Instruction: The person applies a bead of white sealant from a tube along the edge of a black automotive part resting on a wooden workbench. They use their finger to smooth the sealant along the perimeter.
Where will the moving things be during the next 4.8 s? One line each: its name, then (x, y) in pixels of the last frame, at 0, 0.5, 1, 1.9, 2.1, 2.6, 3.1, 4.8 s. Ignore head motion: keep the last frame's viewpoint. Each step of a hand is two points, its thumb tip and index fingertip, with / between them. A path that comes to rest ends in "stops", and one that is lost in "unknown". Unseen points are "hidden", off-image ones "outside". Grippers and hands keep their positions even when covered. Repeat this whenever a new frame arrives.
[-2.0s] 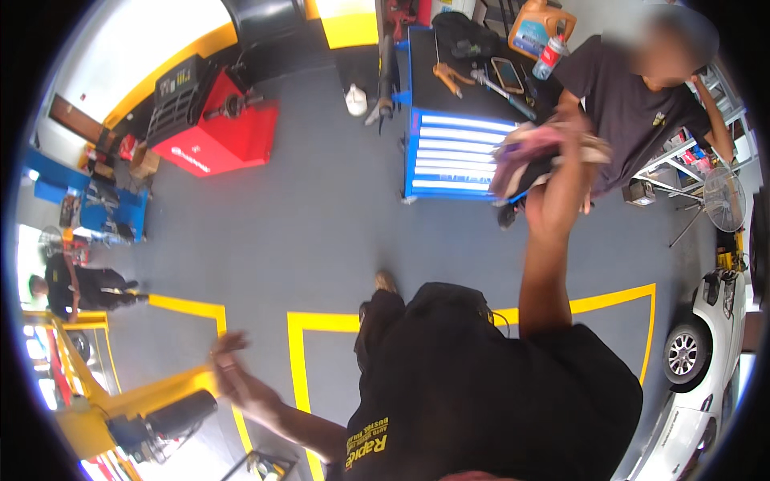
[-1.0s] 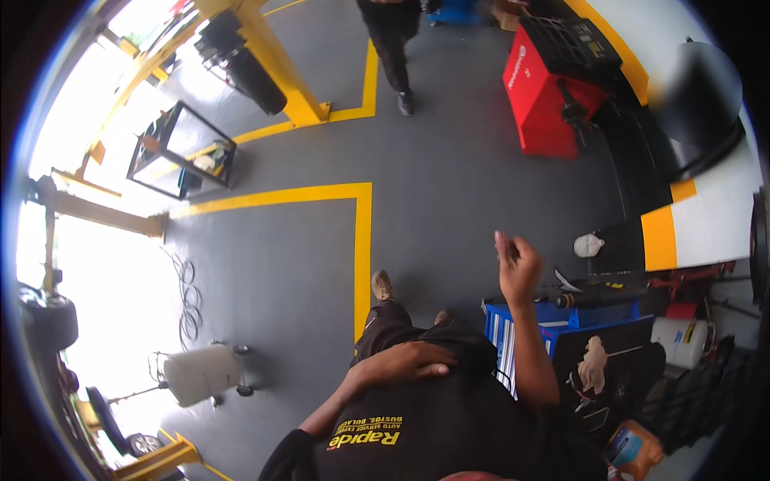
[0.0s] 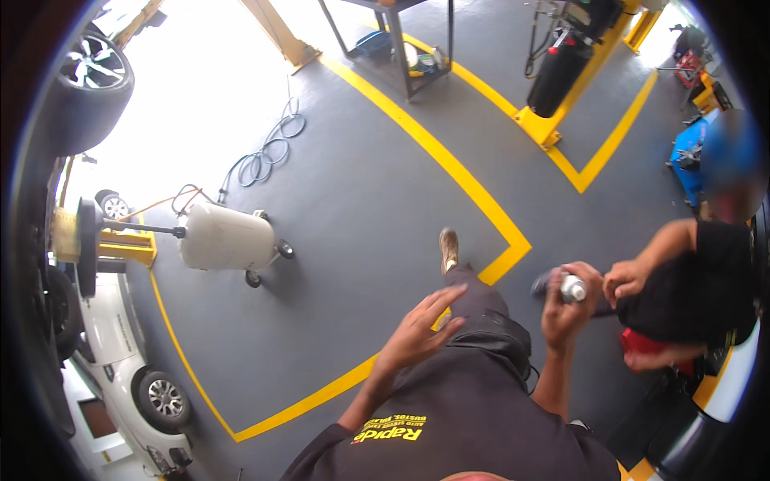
silver sealant tube: (573, 289) (423, 95) (432, 13) outside outside outside outside outside
left hand: (465, 327)/(467, 291) (422, 87)/(417, 65) (438, 18)/(437, 18) outside outside outside outside outside
right hand: (553, 274)/(567, 267) (417, 58)/(427, 54) outside outside outside outside outside outside

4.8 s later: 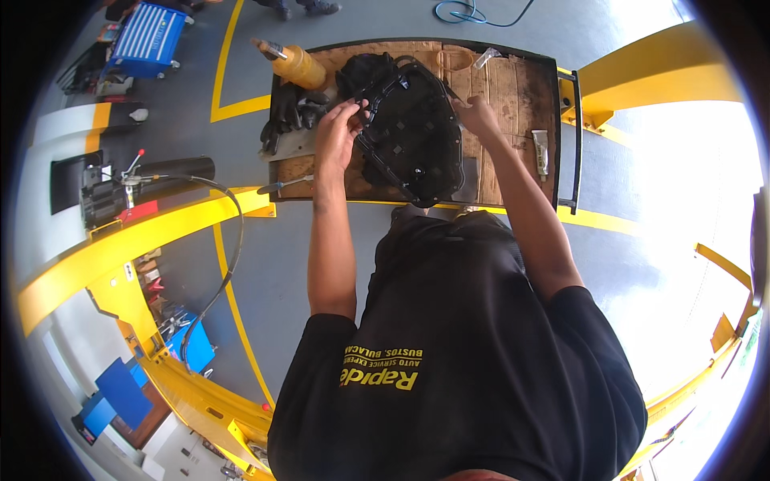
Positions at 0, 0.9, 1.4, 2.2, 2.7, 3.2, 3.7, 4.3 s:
black rubber gasket: (407, 130) (411, 120) (394, 83) (399, 139) (369, 126) (415, 119) (412, 135) (407, 133)
left hand: (353, 100)/(359, 98) (351, 136)/(347, 128) (330, 117)/(320, 107) (348, 144)/(339, 136) (320, 124)/(322, 106) (333, 152)/(371, 151) (358, 108)/(360, 100) (350, 105)/(345, 106)
right hand: (454, 100)/(471, 99) (492, 117)/(493, 105) (494, 89)/(498, 78) (429, 155)/(433, 148) (361, 159)/(368, 138) (489, 99)/(469, 96) (465, 149)/(466, 154) (464, 134)/(461, 134)

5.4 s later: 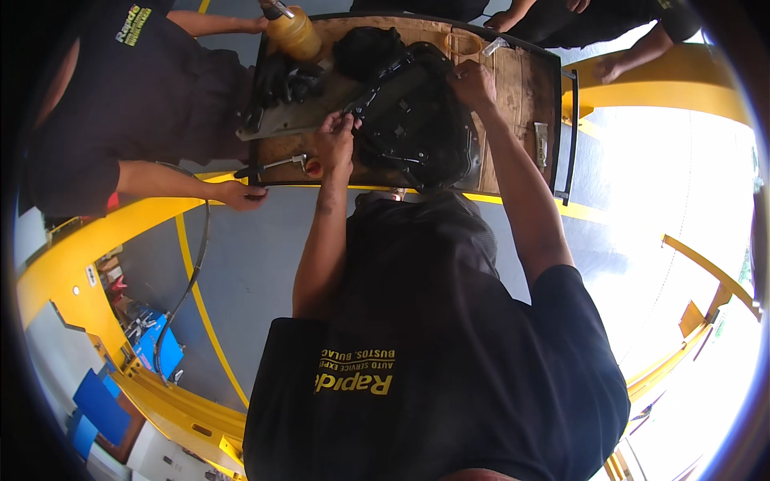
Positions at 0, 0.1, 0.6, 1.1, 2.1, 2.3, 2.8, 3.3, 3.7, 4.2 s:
left hand: (352, 112)/(349, 110) (348, 110)/(346, 108) (348, 100)/(340, 101) (401, 142)/(404, 126) (354, 133)/(385, 117) (356, 149)/(380, 127) (362, 115)/(359, 97) (344, 111)/(348, 102) (345, 115)/(346, 101) (345, 106)/(343, 108)
right hand: (449, 76)/(456, 69) (448, 72)/(454, 65) (450, 62)/(456, 62) (454, 159)/(452, 150) (448, 169)/(445, 163) (459, 154)/(458, 148) (474, 133)/(473, 120) (475, 135)/(468, 126) (471, 136)/(470, 127) (473, 117)/(478, 115)

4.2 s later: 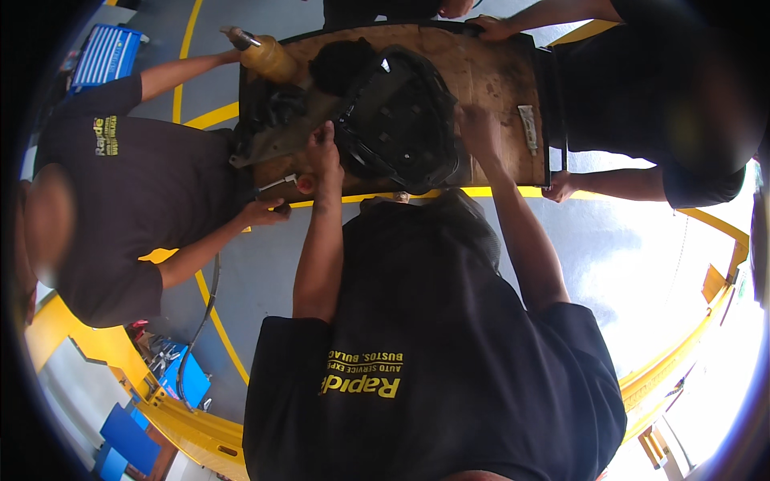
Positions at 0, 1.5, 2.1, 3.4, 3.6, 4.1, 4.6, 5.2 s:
left hand: (328, 120)/(328, 122) (343, 141)/(348, 147) (361, 157)/(364, 159) (368, 156)/(366, 158) stops
right hand: (455, 110)/(460, 108) (428, 80)/(440, 69) (431, 131)/(437, 115) (437, 164)/(444, 152) (447, 148)/(452, 138) (456, 150)/(461, 149) (450, 126)/(460, 125) (448, 130)/(452, 125)

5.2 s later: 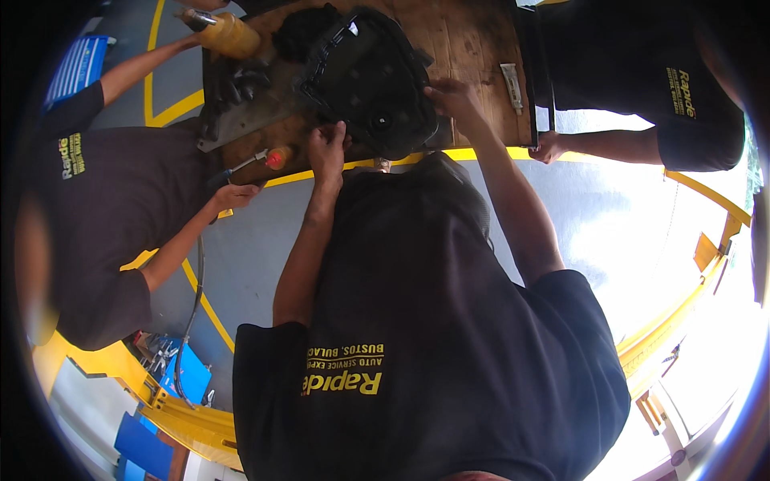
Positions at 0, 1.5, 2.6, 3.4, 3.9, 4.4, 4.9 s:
left hand: (343, 123)/(339, 127) (299, 81)/(294, 85) (301, 80)/(300, 80) (307, 79)/(310, 70) (315, 74)/(310, 72) stops
right hand: (424, 91)/(429, 86) (407, 52)/(413, 46) (411, 31)/(412, 35) (370, 10)/(377, 10) (366, 7)/(375, 7) stops

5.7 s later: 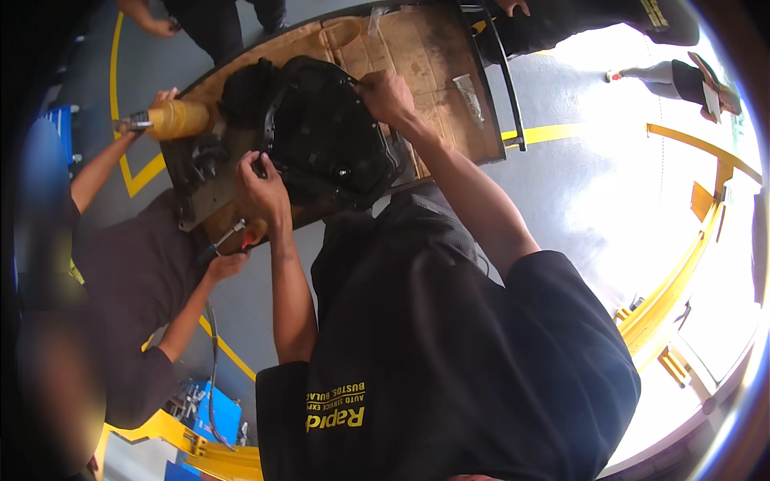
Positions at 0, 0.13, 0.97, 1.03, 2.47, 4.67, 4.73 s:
silver sealant tube: (469, 99) (469, 99) (469, 99) (468, 97) (485, 345) (484, 297) (485, 295)
black rubber gasket: (327, 130) (333, 123) (415, 106) stops
left hand: (263, 150)/(251, 150) (276, 146)/(270, 147) (441, 167)/(439, 158) (462, 204)/(462, 194) (473, 345)/(468, 329) (475, 300)/(464, 288) (473, 300)/(463, 288)
right hand: (353, 89)/(362, 84) (372, 83)/(376, 84) (470, 119)/(478, 122) (468, 121)/(476, 123) (499, 328)/(508, 314) (496, 279)/(499, 258) (497, 279)/(501, 258)

